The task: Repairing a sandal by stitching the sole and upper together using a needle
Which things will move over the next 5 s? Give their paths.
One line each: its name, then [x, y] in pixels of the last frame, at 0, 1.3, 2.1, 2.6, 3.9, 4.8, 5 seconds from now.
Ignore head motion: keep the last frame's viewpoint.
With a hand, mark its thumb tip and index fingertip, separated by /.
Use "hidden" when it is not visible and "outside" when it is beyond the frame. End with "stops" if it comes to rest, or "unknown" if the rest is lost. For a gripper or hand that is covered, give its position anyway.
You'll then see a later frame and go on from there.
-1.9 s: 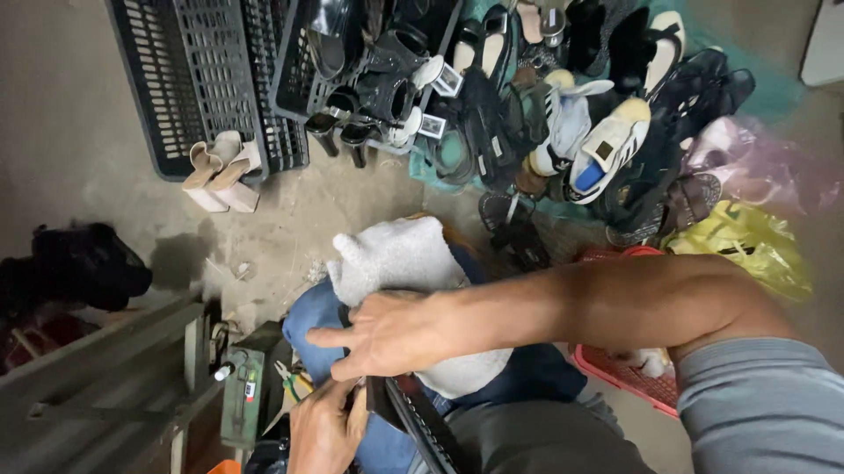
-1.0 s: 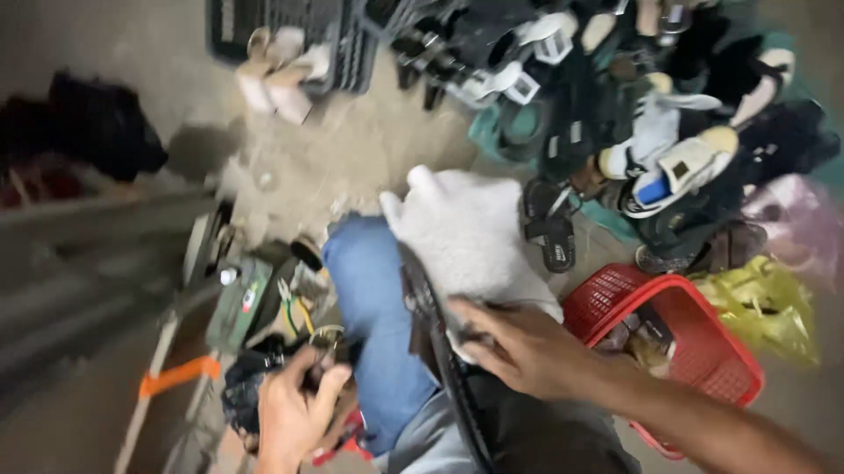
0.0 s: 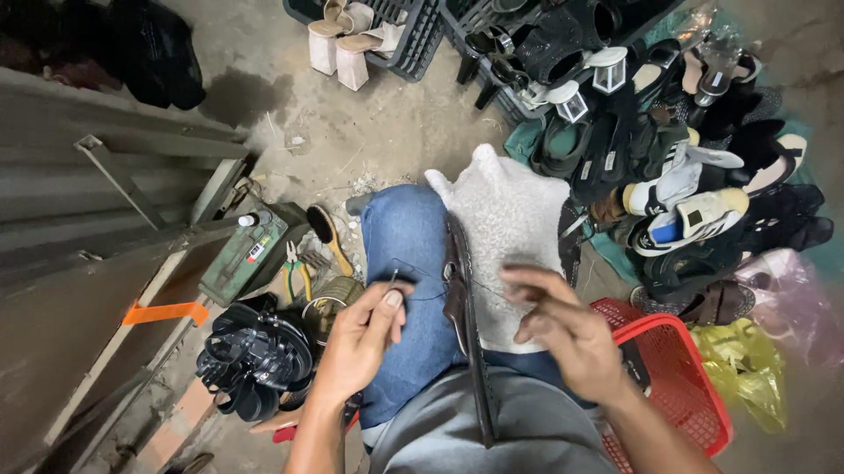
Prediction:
brown Nike sandal: [466, 316] [517, 285] [514, 286] [513, 286] stops
stitching awl needle: [392, 282] [435, 277] [459, 278] [488, 290] [488, 279] [430, 314] [338, 327]
black stitching thread: [425, 295] hidden hidden [392, 300] [392, 300] hidden hidden
left hand: [394, 298]/[416, 296] [452, 293]/[456, 289] [469, 283]/[448, 309] [476, 297]/[473, 256] [477, 284]/[479, 254] [460, 319]/[452, 331] [334, 353]/[332, 355]
right hand: [530, 323]/[515, 343] [607, 320]/[576, 289] [592, 322]/[567, 308] [594, 324]/[570, 301] [588, 321]/[584, 337] [591, 315]/[600, 338] [584, 316]/[596, 332]

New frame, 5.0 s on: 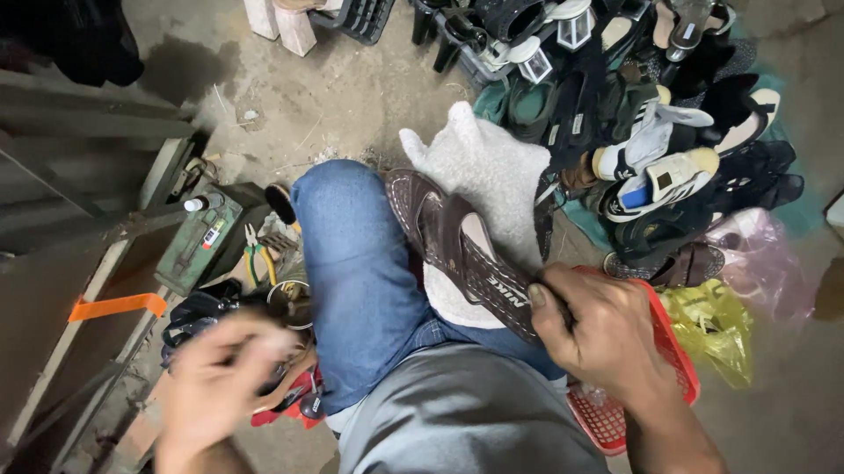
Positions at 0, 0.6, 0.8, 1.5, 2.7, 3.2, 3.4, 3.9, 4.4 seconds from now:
brown Nike sandal: [468, 257] [404, 285] [404, 285] [409, 282] [463, 275] [478, 267] [502, 259] [514, 246] [515, 247]
stitching awl needle: [284, 316] [49, 363] [134, 327] [367, 274] [414, 278] [431, 276] [443, 278] [410, 248] [483, 245]
black stitching thread: hidden [472, 240] [477, 238] [425, 260] [336, 271] stops
left hand: [282, 343]/[280, 344] [84, 352]/[99, 383] [153, 324]/[139, 324] [383, 275]/[386, 288] [432, 272]/[435, 252] [448, 267]/[448, 245] [459, 279]/[463, 257] [402, 300]/[398, 250] [468, 297]/[476, 257]
right hand: [539, 290]/[553, 306] [625, 219]/[620, 233] [600, 231]/[614, 211] [469, 305]/[465, 336] [488, 410]/[503, 340] [499, 399]/[519, 292] [549, 310]/[545, 292] [601, 264]/[579, 254] [603, 266]/[587, 253]

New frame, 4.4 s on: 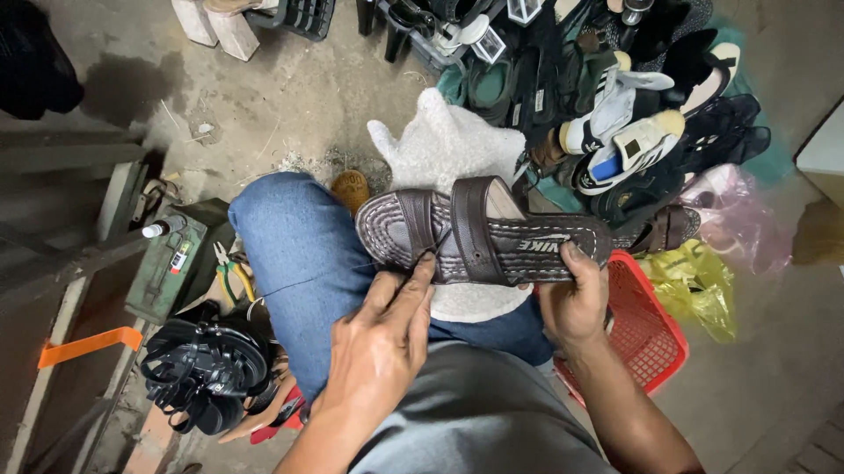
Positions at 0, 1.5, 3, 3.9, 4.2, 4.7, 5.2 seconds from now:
brown Nike sandal: [481, 238] [401, 309] [375, 331] [390, 306] [395, 306] stops
stitching awl needle: [438, 246] hidden [393, 267] [390, 269] [398, 269] [398, 269] [372, 278]
black stitching thread: [290, 284] [290, 284] hidden [426, 288] [410, 268] [415, 261] hidden
left hand: [429, 301]/[431, 259] [362, 288]/[377, 272] [355, 311]/[362, 295] [373, 300]/[355, 295] [383, 299]/[359, 304] [387, 298]/[360, 300] [381, 296]/[358, 291]
right hand: [565, 250]/[549, 239] [435, 331]/[414, 269] [420, 274]/[421, 254] [459, 311]/[452, 312] [425, 277]/[409, 269] [439, 274]/[425, 266] [427, 274]/[379, 253]

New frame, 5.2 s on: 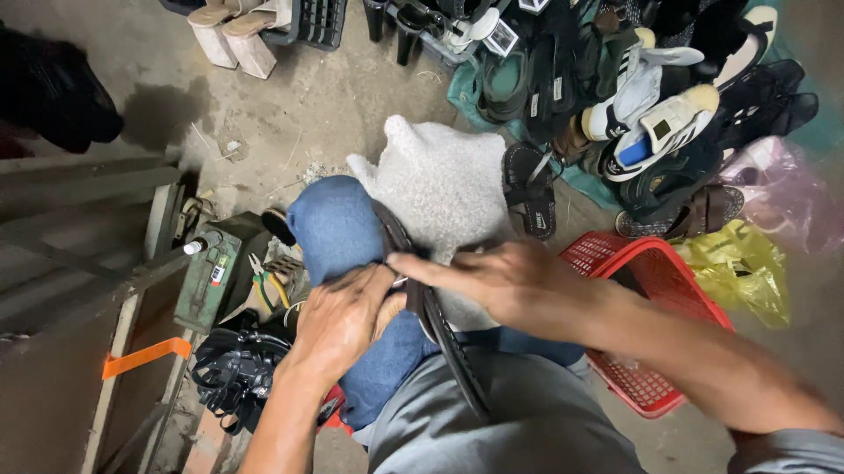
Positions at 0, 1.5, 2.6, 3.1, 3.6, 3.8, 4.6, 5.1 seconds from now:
brown Nike sandal: [427, 309] [436, 366] [424, 304] [432, 294] [435, 290] stops
stitching awl needle: [398, 282] [355, 303] [353, 294] [356, 301] [403, 302] [414, 293] [227, 372] [355, 319]
black stitching thread: hidden [356, 300] hidden hidden [454, 270] [462, 292] [489, 259] hidden
left hand: [408, 299]/[386, 296] [352, 315]/[342, 335] [378, 297]/[390, 301] [382, 299]/[366, 326] [386, 313]/[398, 281] [402, 305]/[404, 259] [239, 393]/[238, 398] [355, 322]/[344, 284]
right hand: [451, 275]/[403, 258] [365, 317]/[358, 291] [396, 310]/[373, 250] [425, 308]/[421, 235] [496, 289]/[504, 275] [488, 297]/[506, 306] [585, 263]/[598, 285] [450, 292]/[446, 263]

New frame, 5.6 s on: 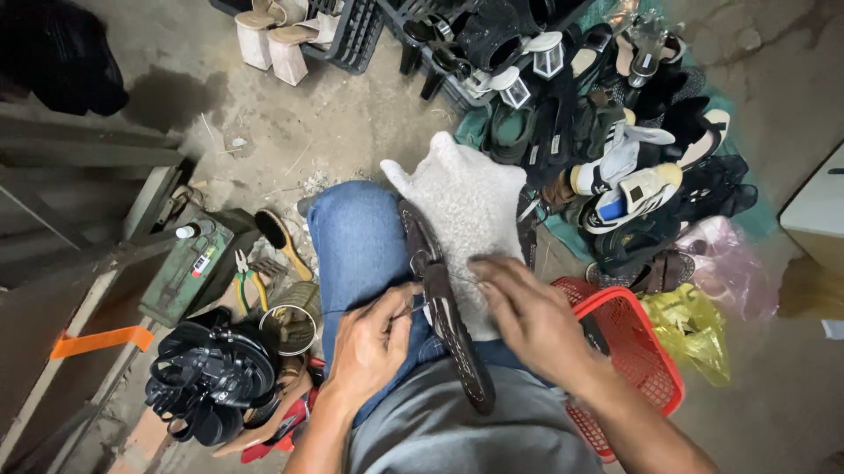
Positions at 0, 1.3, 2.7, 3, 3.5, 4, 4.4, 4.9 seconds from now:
brown Nike sandal: [443, 303] [490, 275] [491, 289] [501, 275] [504, 275] [499, 274] [463, 289] [442, 307]
stitching awl needle: [415, 308] [428, 293] [446, 281] [457, 267] [461, 262] [459, 262] [439, 283] hidden
left hand: [400, 317]/[420, 288] [421, 339]/[420, 292] [421, 351]/[434, 291] [427, 333]/[443, 277] [436, 327]/[450, 272] [437, 325]/[449, 270] [411, 319]/[429, 273] [395, 292]/[402, 295]
right hand: [486, 293]/[472, 276] [572, 308]/[558, 314] [527, 330]/[534, 298] [544, 302]/[543, 282] [547, 299]/[548, 278] [537, 308]/[539, 271] [479, 329]/[478, 272] [460, 353]/[457, 277]

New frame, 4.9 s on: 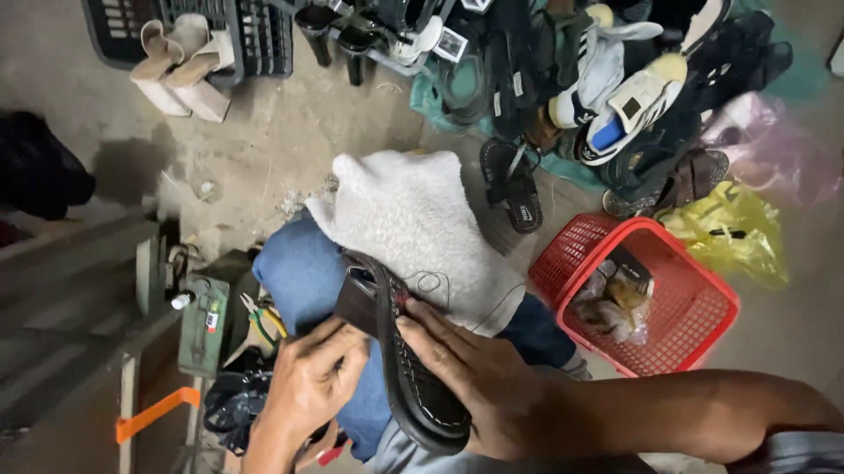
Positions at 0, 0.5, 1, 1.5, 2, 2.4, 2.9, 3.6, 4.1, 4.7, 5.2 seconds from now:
brown Nike sandal: [402, 349] [405, 349] [406, 345] [400, 359] [378, 430] outside outside outside [321, 356] [334, 353] [335, 376]
stitching awl needle: hidden hidden hidden [405, 290] [354, 347] [362, 412] [308, 463] [329, 427] [324, 312] [333, 319] [330, 337]
black stitching thread: [430, 284] [430, 284] [430, 284] [430, 284] [430, 284] hidden hidden hidden hidden hidden [327, 326]
left hand: [357, 338]/[366, 339] [370, 334]/[370, 354] [374, 331]/[382, 342] [365, 346]/[358, 372] [348, 421]/[310, 437] [354, 466]/[293, 426] outside/[244, 466] outside/[260, 438] [306, 355]/[264, 313] [315, 374]/[275, 318] [313, 385]/[270, 341]
right hand: [421, 408]/[400, 323] [436, 412]/[410, 321] [435, 412]/[412, 323] [438, 424]/[405, 347] outside/[380, 448] outside outside outside [385, 366]/[335, 341] [328, 317]/[298, 301] [342, 345]/[336, 345]

